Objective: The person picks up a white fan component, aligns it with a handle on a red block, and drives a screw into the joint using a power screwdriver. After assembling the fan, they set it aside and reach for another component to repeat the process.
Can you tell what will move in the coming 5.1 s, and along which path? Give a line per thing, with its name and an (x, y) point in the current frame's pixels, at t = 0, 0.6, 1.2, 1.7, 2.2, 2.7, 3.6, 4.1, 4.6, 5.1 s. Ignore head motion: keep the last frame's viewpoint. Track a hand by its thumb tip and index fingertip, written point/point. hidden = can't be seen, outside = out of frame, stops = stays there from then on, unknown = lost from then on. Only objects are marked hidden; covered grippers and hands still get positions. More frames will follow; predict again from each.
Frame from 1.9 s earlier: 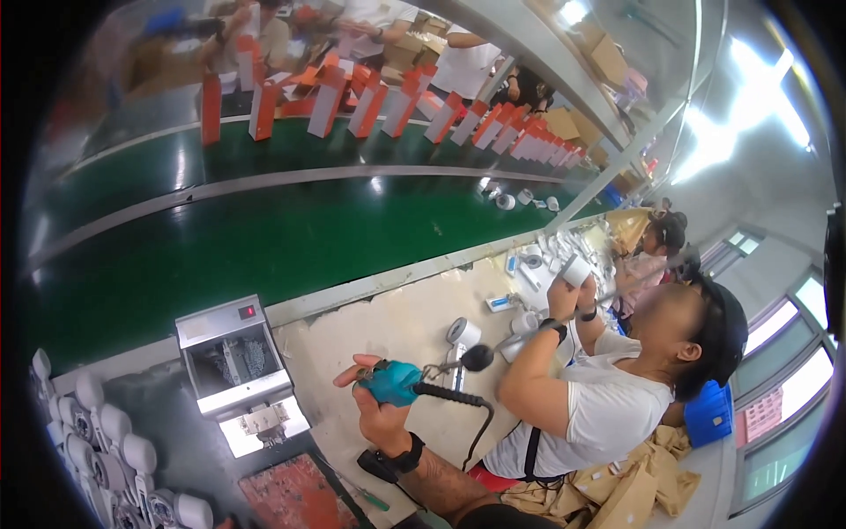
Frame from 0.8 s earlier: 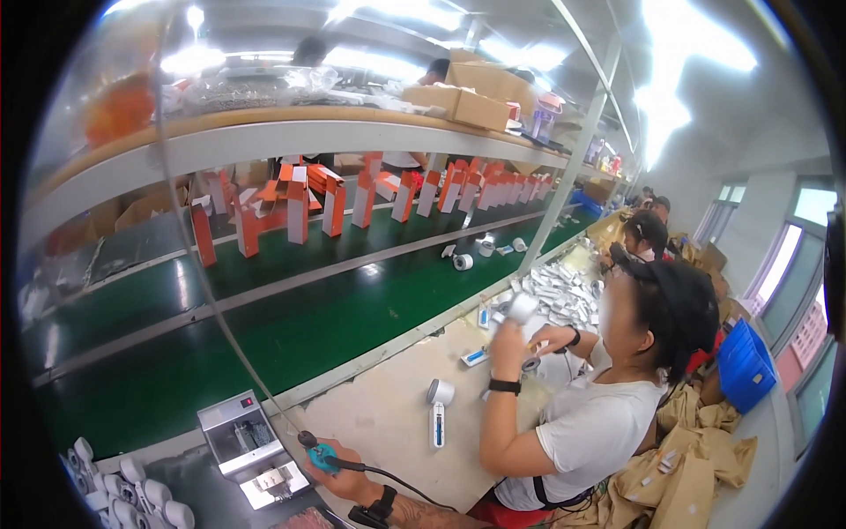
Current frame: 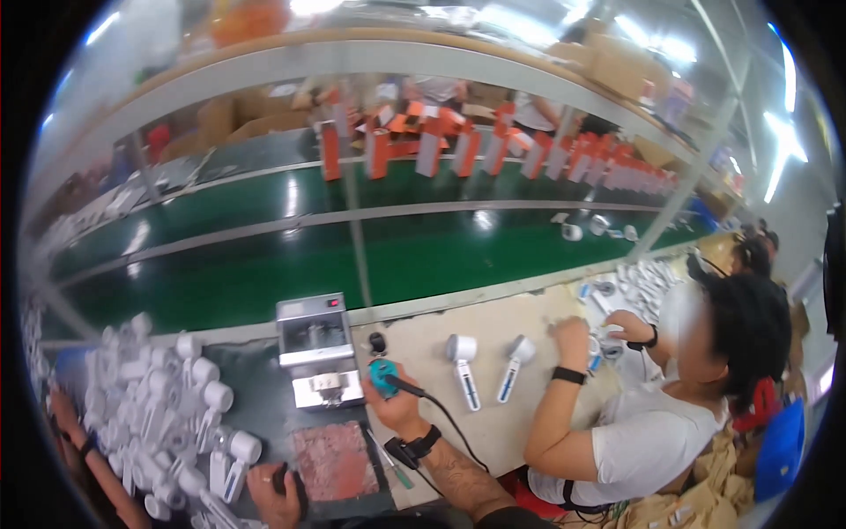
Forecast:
teal power screwdriver: (383, 377) (401, 369) (394, 354) (380, 361) (348, 381) (357, 384) (357, 392) (452, 427) (488, 466) (450, 450)
white handheld fan: (464, 368) (464, 368) (464, 368) (464, 368) (464, 368) (464, 368) (464, 368) (464, 368) (456, 369) (348, 453)
left hand: (289, 477)/(282, 471) (291, 473)/(281, 467) (285, 470)/(280, 467) (281, 472)/(276, 469) (269, 479)/(266, 483) (275, 477)/(273, 480) (277, 479)/(276, 479) (385, 422)/(382, 417) (463, 372)/(442, 365) (366, 455)/(357, 442)
right hand: (363, 382)/(371, 367) (372, 378)/(377, 361) (369, 364)/(370, 348) (356, 373)/(358, 357) (331, 393)/(341, 380) (334, 404)/(340, 387) (339, 408)/(345, 391) (426, 438)/(430, 403) (464, 479)/(474, 440) (446, 461)/(423, 429)

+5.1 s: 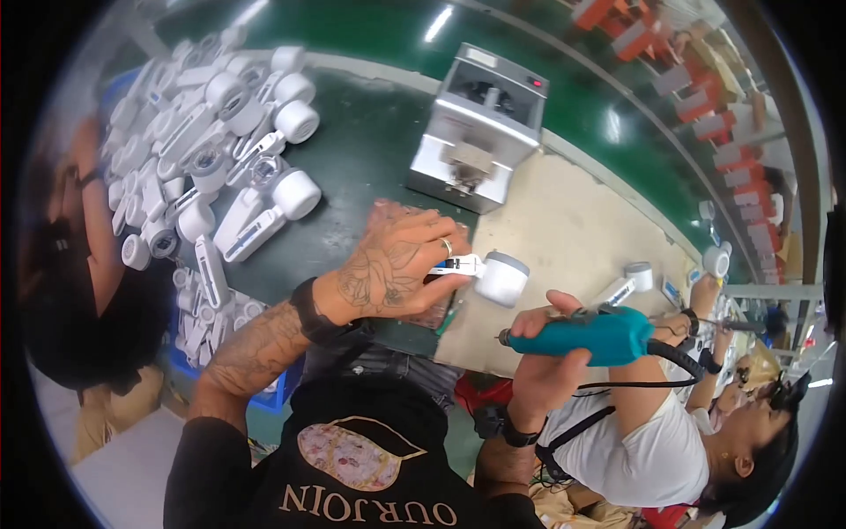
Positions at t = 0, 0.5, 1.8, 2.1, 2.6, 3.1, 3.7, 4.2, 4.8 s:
teal power screwdriver: (584, 337) (543, 276) (530, 276) (536, 269) (536, 266) (544, 133) (553, 234) (535, 226) (543, 142)
white handheld fan: (473, 268) (444, 263) (437, 274) (439, 278) (440, 271) (441, 266) stops
left hand: (462, 280)/(463, 257) (441, 278)/(446, 251) (431, 285)/(434, 250) (431, 286)/(427, 259) (435, 282)/(436, 255) (436, 282)/(450, 240) (438, 281)/(448, 239) (439, 282)/(449, 238) (439, 280)/(440, 242)
right hand: (586, 351)/(555, 290) (574, 310)/(522, 218) (556, 320)/(501, 215) (549, 302)/(501, 210) (556, 305)/(501, 212) (535, 118)/(506, 111) (551, 236)/(513, 190) (514, 232)/(496, 214) (525, 124)/(505, 121)

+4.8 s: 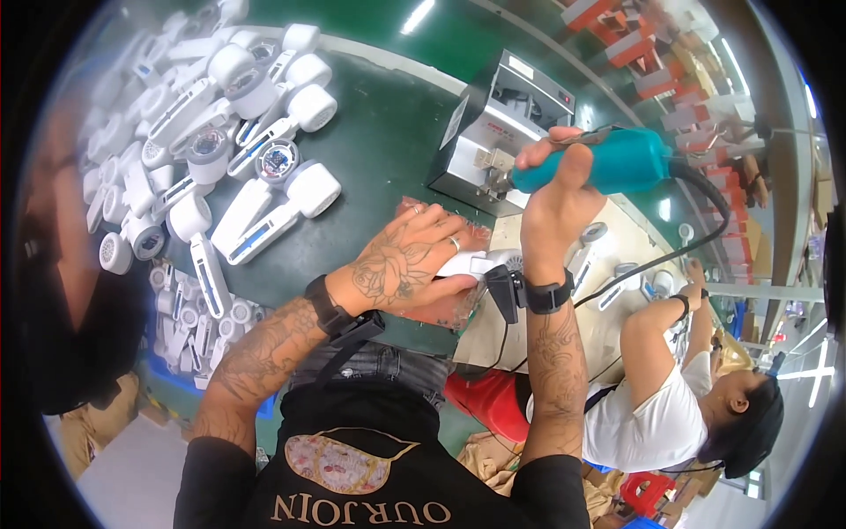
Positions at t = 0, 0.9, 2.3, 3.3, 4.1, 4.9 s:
teal power screwdriver: (592, 164) (581, 277) (592, 379) (604, 343) (598, 300) (623, 293)
white handheld fan: (587, 254) (587, 254) (587, 254) (507, 284) (491, 279) (492, 279)
left hand: (467, 281)/(467, 243) (461, 275)/(474, 244) (469, 177)/(474, 150) (470, 295)/(485, 269) (473, 298)/(474, 274) (474, 290)/(476, 264)
right hand: (586, 149)/(553, 136) (586, 287)/(540, 243) (585, 409)/(555, 346) (609, 364)/(567, 303) (616, 330)/(568, 255) (645, 319)/(598, 227)

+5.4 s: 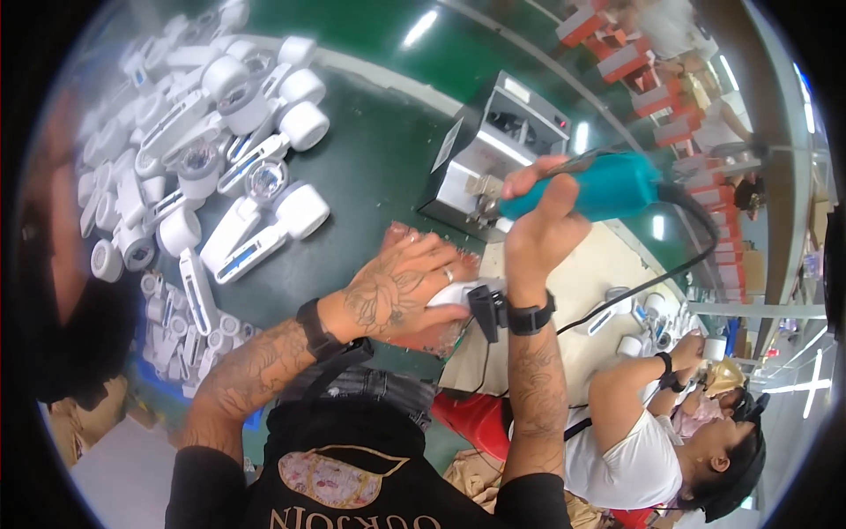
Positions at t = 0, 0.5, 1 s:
teal power screwdriver: (582, 189) (601, 284) (573, 279)
right hand: (575, 182)/(540, 161) (603, 290)/(560, 239) (574, 291)/(538, 247)

